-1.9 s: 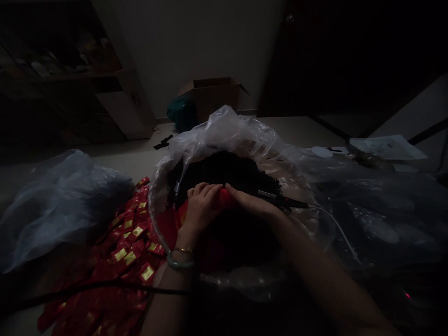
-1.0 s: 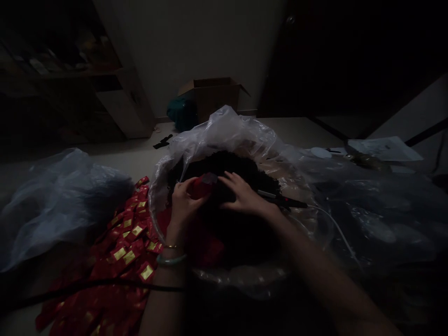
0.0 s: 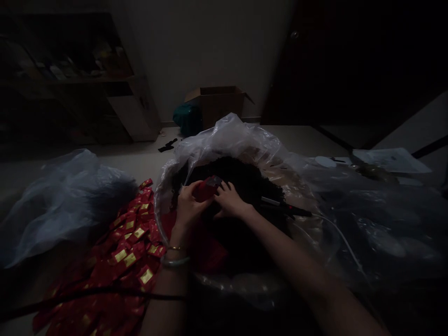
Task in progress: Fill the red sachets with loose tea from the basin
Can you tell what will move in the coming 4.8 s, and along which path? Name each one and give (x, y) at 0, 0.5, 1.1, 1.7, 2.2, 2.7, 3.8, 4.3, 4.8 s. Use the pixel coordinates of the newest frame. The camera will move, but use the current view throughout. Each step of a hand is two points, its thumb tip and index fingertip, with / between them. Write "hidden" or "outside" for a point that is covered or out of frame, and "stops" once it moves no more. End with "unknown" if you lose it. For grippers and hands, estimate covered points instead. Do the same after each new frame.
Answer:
red sachet with gold label: (205, 191) (206, 191) (211, 191) (214, 193) (213, 193) (214, 194) (222, 205) (222, 203) (227, 216)
left hand: (211, 196)/(203, 182) (213, 198)/(205, 183) (217, 200)/(209, 184) (220, 200)/(213, 185) (221, 199)/(211, 184) (222, 198)/(212, 184) (225, 197)/(220, 194) (225, 196)/(220, 194) (230, 200)/(230, 199)
right hand: (213, 220)/(207, 195) (223, 215)/(218, 203) (235, 177)/(233, 176) (246, 163)/(227, 165) (234, 171)/(227, 161) (226, 186)/(221, 180) (227, 192)/(224, 188) (233, 187)/(231, 177) (231, 199)/(230, 200)

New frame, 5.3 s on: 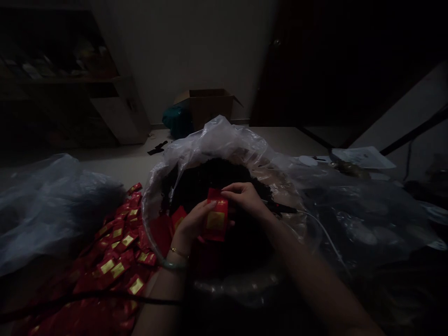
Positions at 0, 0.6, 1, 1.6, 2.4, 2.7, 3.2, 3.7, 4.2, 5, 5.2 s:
red sachet with gold label: (216, 216) (208, 208) (213, 212) (216, 223) (216, 218) (216, 217) (215, 217) (217, 215) (215, 216) (220, 211) (222, 213)
black corded heat sealer: (277, 206) (271, 205) (251, 193) (232, 197) (234, 192) (233, 191) (233, 192) (237, 192) (235, 192) (264, 199) (263, 200)
left hand: (218, 200)/(225, 200) (214, 204)/(216, 197) (220, 207)/(223, 202) (223, 206)/(228, 208) (212, 196)/(224, 203) (213, 195)/(223, 203) (213, 196)/(223, 203) (212, 194)/(224, 202) (212, 195)/(223, 203) (217, 195)/(223, 196) (219, 198)/(225, 199)
right hand: (220, 193)/(218, 193) (267, 212)/(260, 202) (243, 198)/(237, 188) (227, 204)/(221, 196) (227, 199)/(223, 192) (227, 198)/(222, 191) (227, 198)/(222, 193) (228, 196)/(223, 189) (228, 197)/(223, 190) (252, 194)/(251, 192) (230, 188)/(226, 183)

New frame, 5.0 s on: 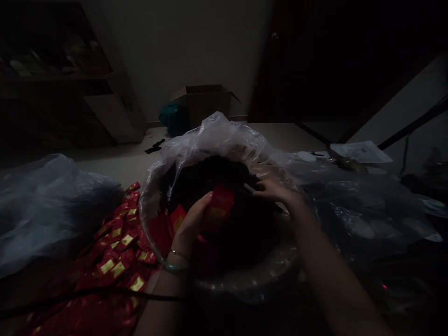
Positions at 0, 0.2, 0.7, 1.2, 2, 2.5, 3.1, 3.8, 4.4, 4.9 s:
red sachet with gold label: (218, 209) (220, 211) (220, 217) (123, 196) hidden hidden hidden hidden hidden hidden
red sachet with gold label: (178, 222) (178, 222) (178, 222) (178, 222) (183, 229) (183, 229) (182, 228) (200, 203) (212, 207) (211, 209)
left hand: (215, 193)/(221, 194) (218, 196)/(223, 197) (220, 200)/(226, 203) (131, 194)/(140, 178) (178, 214)/(182, 209) unknown
right hand: (251, 192)/(250, 189) (228, 186)/(224, 181) (222, 187)/(225, 197) (232, 173)/(222, 181) (199, 255)/(199, 237) (199, 255)/(198, 238) (193, 239)/(192, 232) (203, 208)/(201, 207) (218, 193)/(213, 185) (214, 206)/(214, 205)

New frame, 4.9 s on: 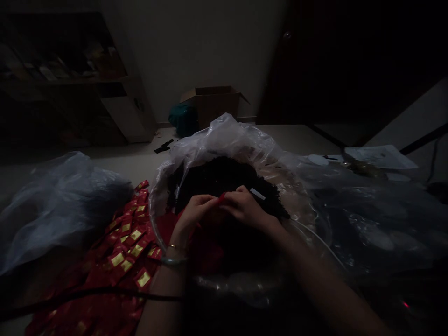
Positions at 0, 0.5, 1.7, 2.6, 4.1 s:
left hand: (220, 200)/(221, 205) (219, 199)/(219, 203) (230, 207)/(233, 215) (226, 204)/(234, 211) unknown
right hand: (221, 207)/(221, 206) (219, 210)/(223, 219) (223, 218)/(227, 224) (222, 209)/(229, 221) (229, 180)/(236, 170)

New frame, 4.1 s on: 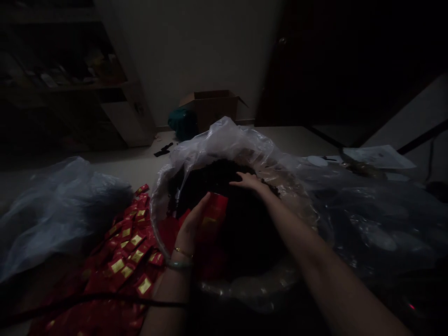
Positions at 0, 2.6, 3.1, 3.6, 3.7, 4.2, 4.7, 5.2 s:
red sachet with gold label: hidden (211, 213) (213, 209) (221, 203) (221, 202) (217, 203) (208, 200) (206, 207)
right hand: (230, 183)/(237, 173) (212, 210)/(214, 203) (221, 203)/(219, 204) (222, 204)/(224, 210) (222, 204)/(225, 212) (225, 218)/(222, 214) (229, 188)/(222, 181) (227, 224)/(217, 215)

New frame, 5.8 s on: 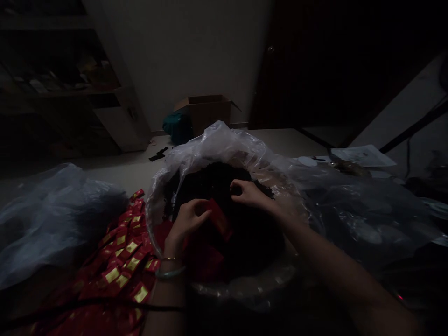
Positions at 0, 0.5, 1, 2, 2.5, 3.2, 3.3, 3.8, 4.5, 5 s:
red sachet with gold label: (217, 220) (207, 212) (206, 206) (215, 199) (215, 204) (212, 202) (211, 203) (215, 216) (209, 213) (216, 214)
left hand: (209, 211)/(211, 203) (206, 199)/(212, 196) (208, 201)/(211, 201) (224, 215)/(221, 205) (225, 212)/(224, 204) (220, 212)/(217, 200) (221, 212)/(218, 200) (216, 203)/(218, 200) (203, 193)/(206, 200) (211, 197)/(211, 196)
right hand: (233, 197)/(230, 192) (218, 176)/(220, 170) (205, 188)/(205, 185) (218, 194)/(215, 194) (221, 206)/(217, 203) (229, 207)/(219, 192) (224, 216)/(213, 198) (213, 205)/(221, 210) (209, 198)/(215, 191) (216, 195)/(219, 197)

